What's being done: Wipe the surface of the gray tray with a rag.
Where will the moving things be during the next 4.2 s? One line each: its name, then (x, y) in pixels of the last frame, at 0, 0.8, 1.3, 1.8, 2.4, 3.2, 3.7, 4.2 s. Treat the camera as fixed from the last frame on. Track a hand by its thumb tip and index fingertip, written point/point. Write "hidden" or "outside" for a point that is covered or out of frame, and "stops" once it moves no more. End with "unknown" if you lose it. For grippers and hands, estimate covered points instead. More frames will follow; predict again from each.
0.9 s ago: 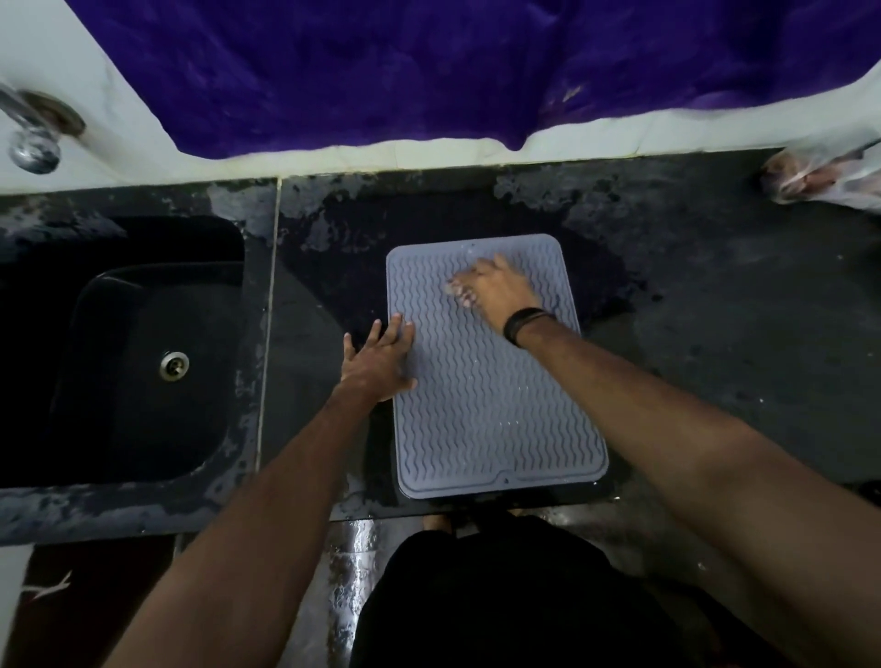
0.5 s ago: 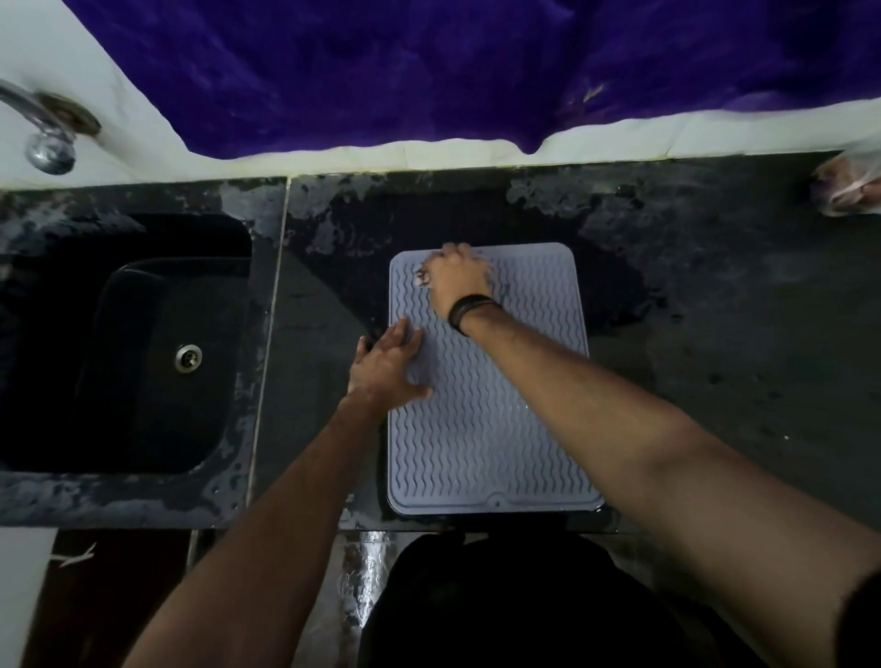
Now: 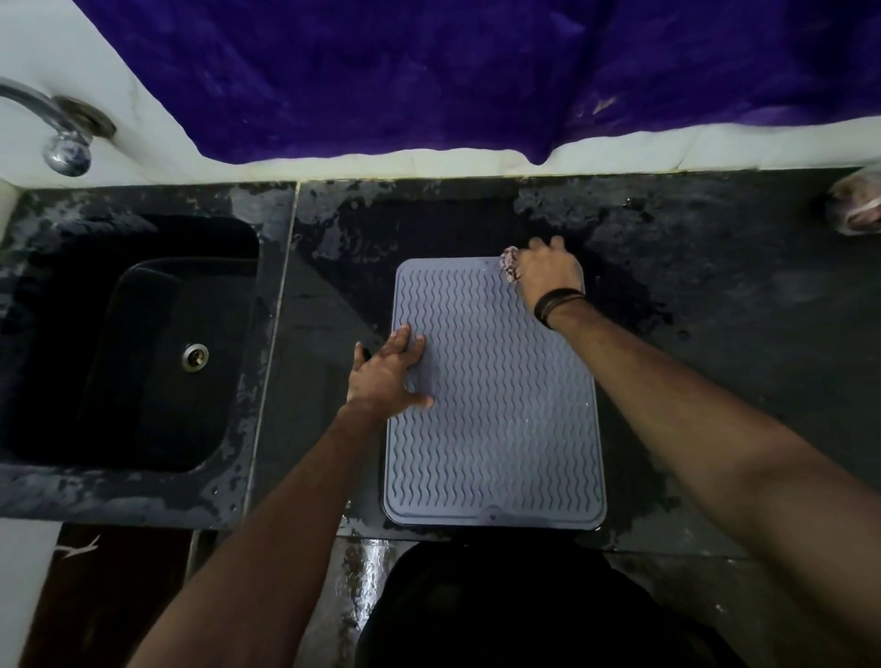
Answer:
checkered rag: (520, 264) (514, 268) (480, 269) (429, 280) (502, 343) (480, 461) (524, 407) (525, 480)
right hand: (531, 269)/(529, 259) (524, 269)/(510, 253) (466, 284)/(470, 269) (444, 279)/(425, 264) (489, 383)/(482, 336) (477, 506)/(457, 462) (529, 440)/(520, 393) (543, 514)/(525, 462)

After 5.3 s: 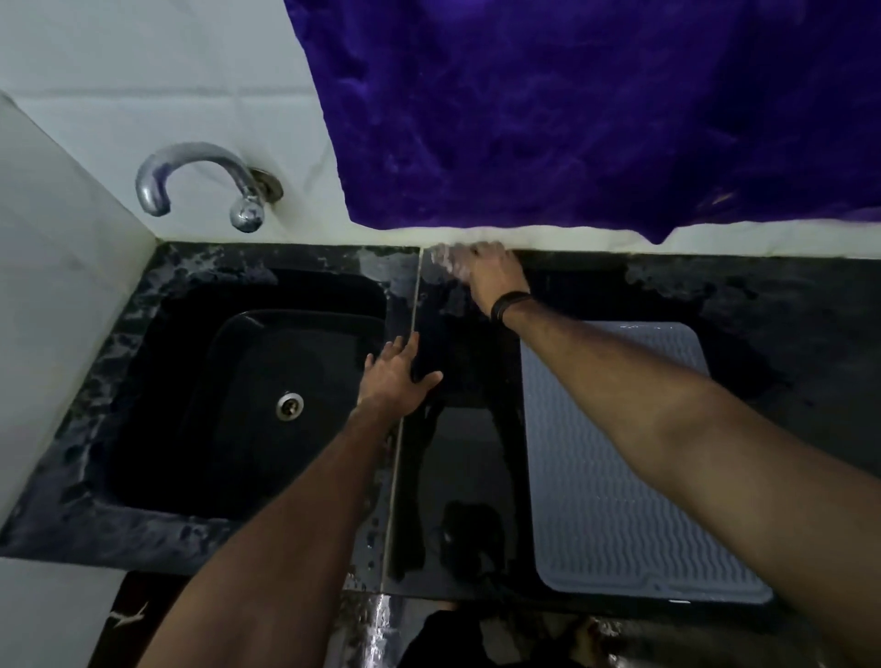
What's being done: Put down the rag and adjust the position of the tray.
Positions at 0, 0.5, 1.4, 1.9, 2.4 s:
gray ribbed tray: (629, 449) (629, 449) (629, 460) (607, 450) (502, 465)
checkered rag: (456, 260) (458, 286) (470, 295) stops
left hand: (439, 371)/(412, 329) (453, 364)/(433, 328) (568, 436)/(536, 433) (511, 411)/(515, 397) (421, 435)/(419, 420)
right hand: (478, 275)/(463, 249) (458, 312)/(477, 283) (724, 438)/(725, 439) (721, 406)/(699, 380) (594, 433)/(580, 413)

